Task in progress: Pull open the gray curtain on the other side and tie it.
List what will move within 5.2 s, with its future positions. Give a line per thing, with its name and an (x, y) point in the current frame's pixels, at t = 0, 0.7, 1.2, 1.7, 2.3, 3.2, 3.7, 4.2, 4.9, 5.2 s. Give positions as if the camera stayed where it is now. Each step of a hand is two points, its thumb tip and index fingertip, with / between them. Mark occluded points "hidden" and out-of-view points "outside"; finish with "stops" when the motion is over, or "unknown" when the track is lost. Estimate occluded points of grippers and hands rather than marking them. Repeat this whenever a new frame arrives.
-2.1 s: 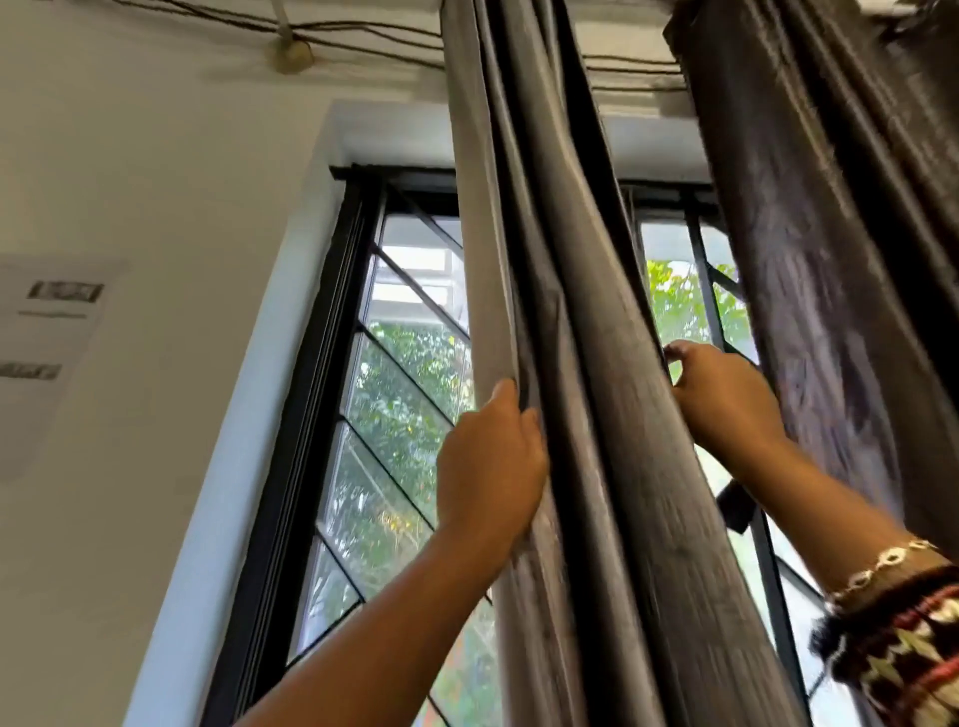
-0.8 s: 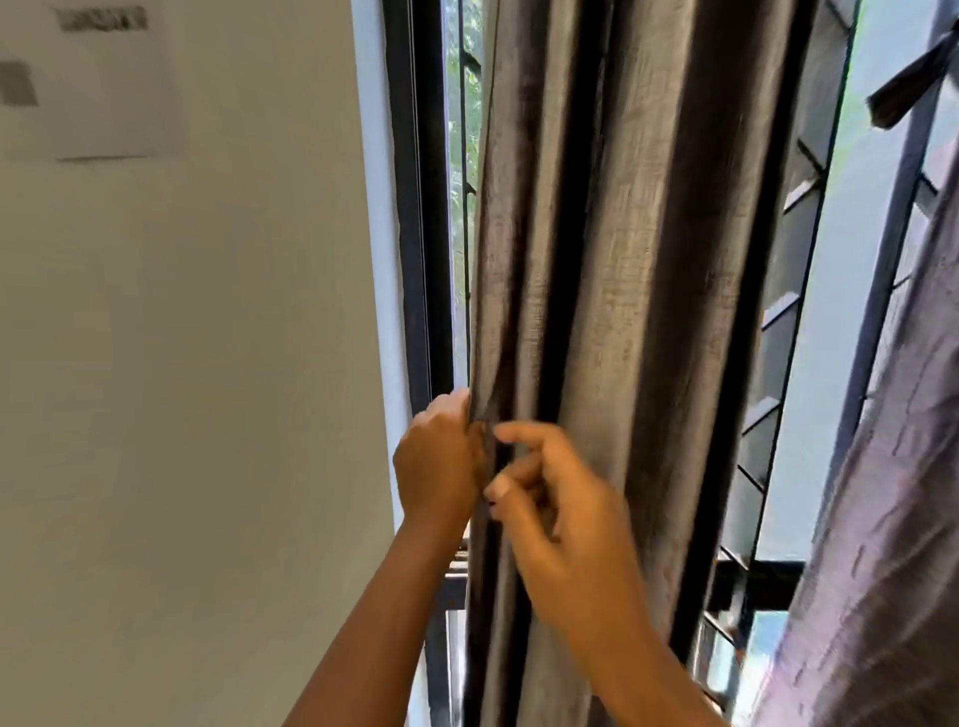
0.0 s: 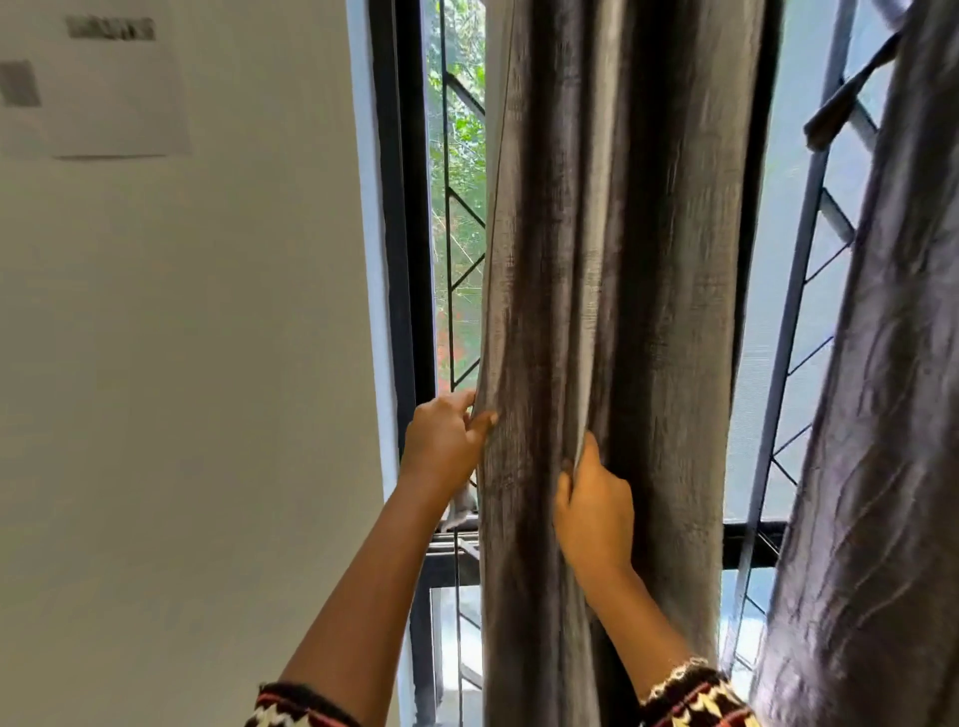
gray curtain: (611, 352) (646, 358) (618, 370) (599, 354) (594, 342) (608, 339) (633, 351) (617, 331) (564, 337) (569, 330)
left hand: (498, 400)/(492, 393) (545, 413)/(537, 424) (490, 411)/(490, 405) (497, 421)/(501, 418) (501, 427)/(491, 415) (509, 424)/(500, 413) (534, 426)/(511, 413) (505, 418)/(492, 392) (537, 414)/(528, 410) (561, 419)/(536, 408)
right hand: (558, 468)/(573, 427) (511, 493)/(515, 455) (662, 480)/(719, 457) (528, 509)/(552, 454) (474, 490)/(488, 458) (600, 480)/(617, 428) (507, 484)/(504, 472) (674, 426)/(709, 411) (552, 473)/(544, 458) (551, 484)/(544, 492)

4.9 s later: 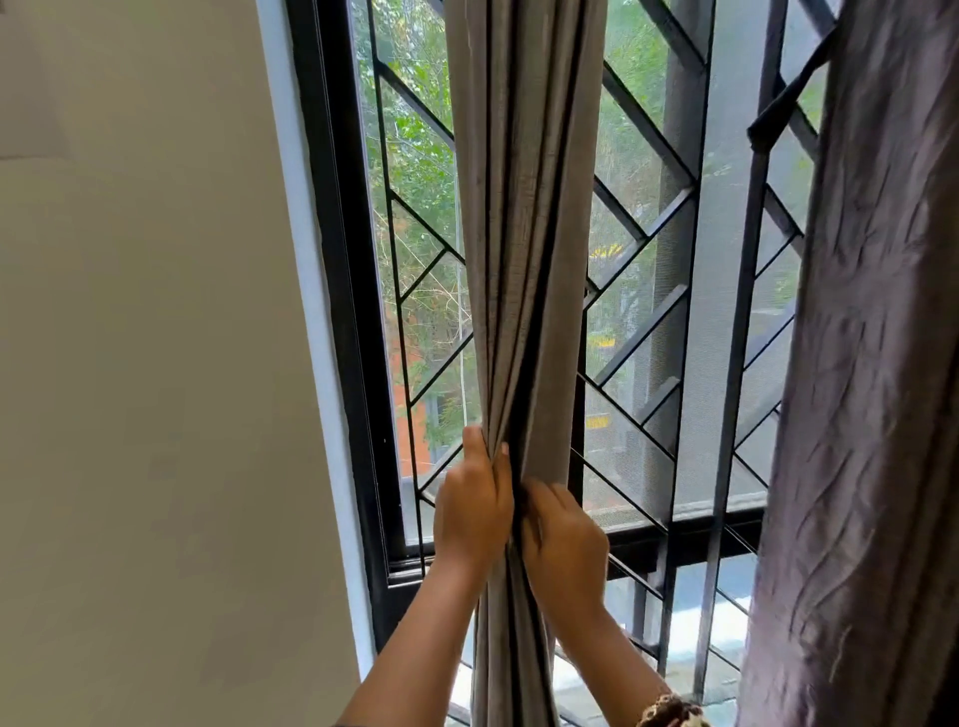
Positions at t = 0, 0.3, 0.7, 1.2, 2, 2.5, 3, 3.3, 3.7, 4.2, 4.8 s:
gray curtain: (527, 352) (533, 344) (553, 344) (550, 359) (518, 345) (508, 346) (497, 361) (502, 369) (513, 377) (508, 381) (498, 353)
gray fabric tieback: hidden hidden hidden hidden hidden (562, 483) (571, 501) (524, 509) (523, 488) (534, 465) (519, 446)
left hand: (504, 440)/(493, 435) (531, 444)/(502, 432) (530, 459)/(532, 423) (535, 470)/(542, 447) (564, 458)/(529, 432) (522, 479)/(520, 451) (489, 463)/(484, 441) (507, 422)/(520, 430) (483, 416)/(478, 427) (523, 445)/(522, 456) (533, 465)/(518, 459)
right hand: (525, 504)/(515, 486) (524, 517)/(517, 525) (588, 441)/(591, 408) (588, 461)/(544, 443) (524, 541)/(509, 470) (547, 461)/(534, 456) (545, 481)/(548, 507) (509, 484)/(501, 506) (511, 477)/(498, 500) (536, 513)/(511, 515) (521, 404)/(526, 408)

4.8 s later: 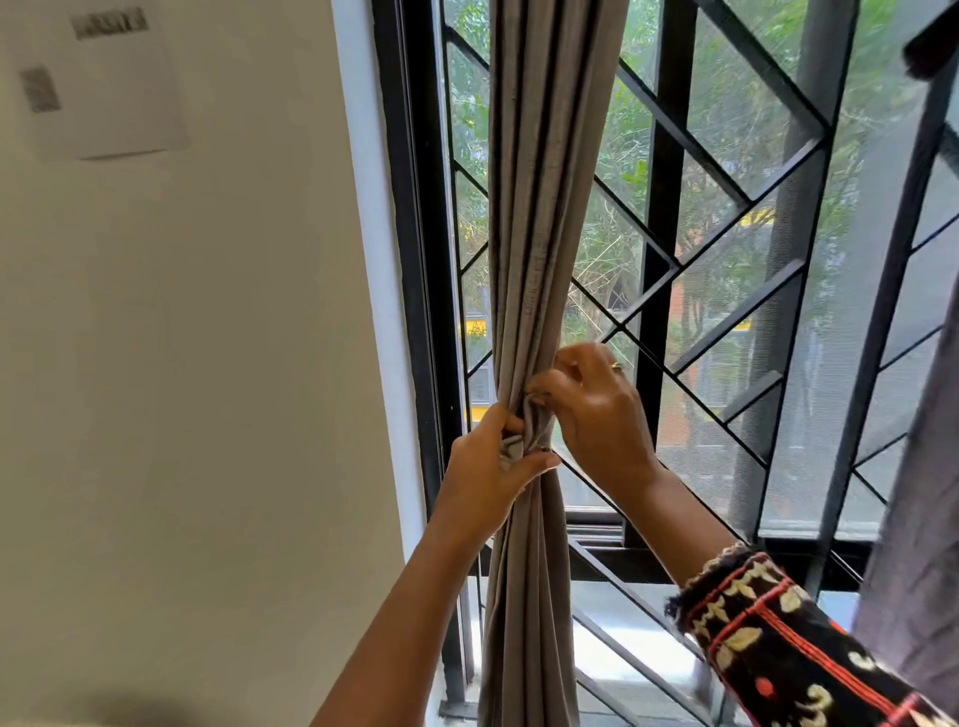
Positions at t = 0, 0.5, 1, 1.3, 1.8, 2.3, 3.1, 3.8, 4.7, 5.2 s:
gray curtain: (524, 330) (475, 333) (488, 353) (514, 352) (554, 347) (613, 333) (625, 337) (772, 230) outside outside
gray fabric tieback: (532, 427) (484, 424) (500, 440) (521, 439) (545, 452) (566, 438) (571, 440) (271, 443) stops
left hand: (551, 448)/(532, 440) (503, 436)/(491, 427) (500, 427)/(485, 421) (512, 428)/(502, 419) (528, 441)/(537, 443) (540, 445)/(538, 430) (535, 468)/(537, 461) (592, 359)/(543, 315) outside outside
right hand: (546, 385)/(552, 389) (506, 431)/(496, 400) (510, 428)/(491, 431) (525, 429)/(508, 428) (550, 459)/(534, 467) (580, 459)/(589, 457) (585, 472)/(600, 482) (588, 369)/(598, 342) outside outside

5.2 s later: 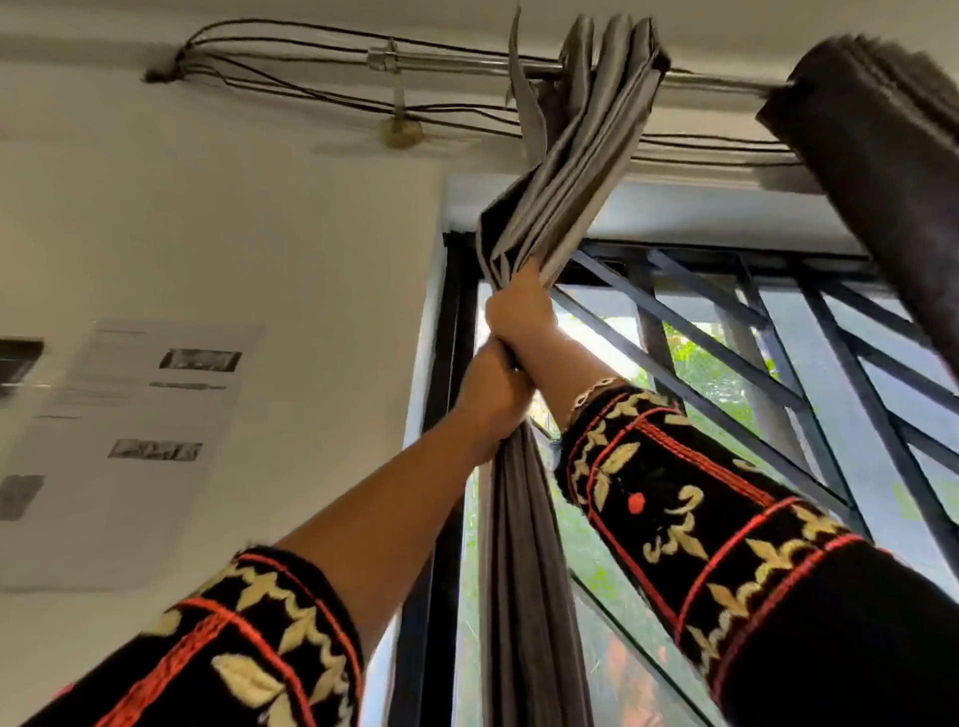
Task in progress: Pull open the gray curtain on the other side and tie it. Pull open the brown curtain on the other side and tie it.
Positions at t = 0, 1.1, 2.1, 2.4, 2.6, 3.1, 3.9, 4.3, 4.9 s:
gray curtain: (517, 405) (321, 381) (335, 594) (367, 290) stops
brown curtain: (884, 165) (884, 165) (884, 165) (884, 165) (884, 165) (884, 165) (884, 165) outside outside
left hand: (521, 366)/(520, 352) (263, 401)/(265, 331) outside outside unknown
right hand: (499, 299)/(526, 265) (246, 318)/(298, 269) outside/(562, 621) outside outside unknown

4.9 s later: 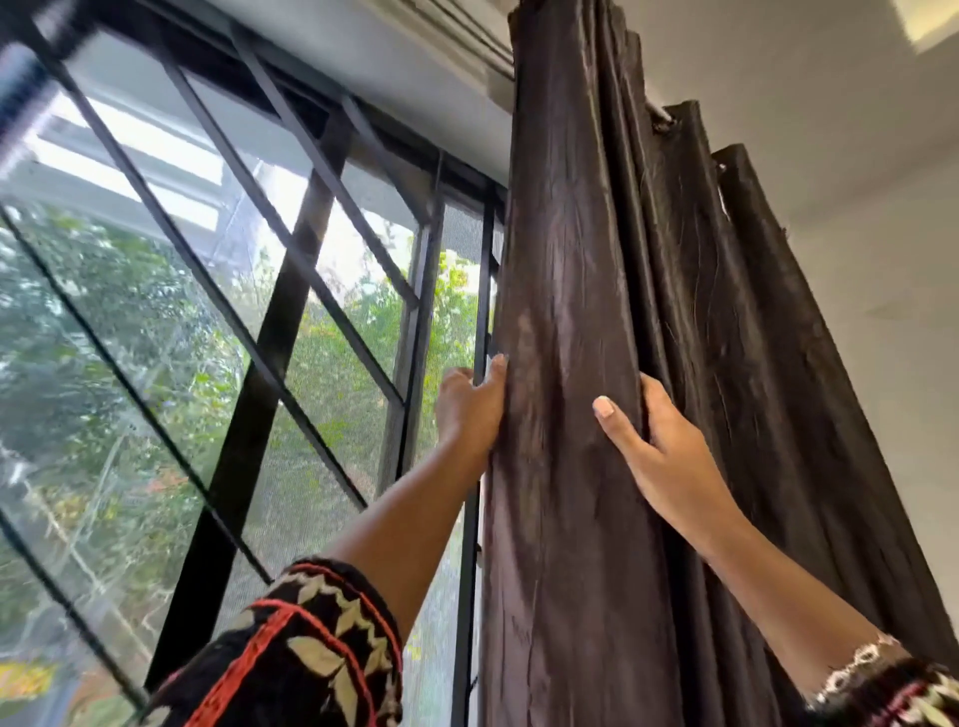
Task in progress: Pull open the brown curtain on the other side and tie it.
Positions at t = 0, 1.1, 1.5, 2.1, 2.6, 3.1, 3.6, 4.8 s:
brown curtain: (577, 390) (318, 282) (275, 257) (183, 205) (253, 233) (216, 207) (258, 211) (251, 209)
left hand: (503, 347)/(487, 375) (0, 4)/(26, 5) unknown
right hand: (600, 392)/(612, 352) (440, 252)/(480, 208) (193, 136)/(262, 107) (167, 77)/(229, 85) outside/(274, 77) (159, 32)/(195, 64) outside (139, 24)/(163, 45)

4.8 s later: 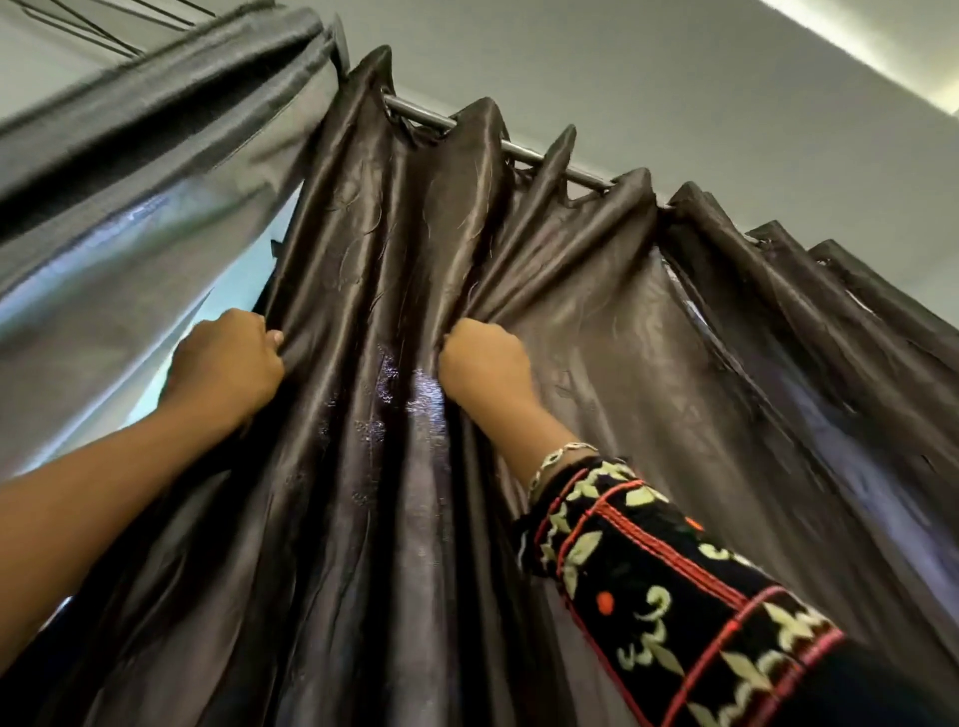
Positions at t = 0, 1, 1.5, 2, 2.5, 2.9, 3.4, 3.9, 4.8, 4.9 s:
brown curtain: (435, 412) (488, 431) (356, 405) (189, 392) (452, 413) (622, 421) (542, 517) (533, 639) outside outside
left hand: (274, 329)/(256, 360) (287, 343)/(274, 372) (241, 319)/(221, 343) (139, 294)/(174, 273) (459, 368)/(468, 339) (621, 356)/(613, 347) (524, 522)/(526, 436) (803, 689)/(650, 538) outside outside
right hand: (452, 335)/(454, 339) (692, 392)/(709, 400) (427, 310)/(430, 313) (149, 207)/(174, 228) (459, 328)/(482, 350) (643, 354)/(646, 367) (569, 511)/(585, 529) (614, 673)/(616, 696) outside outside

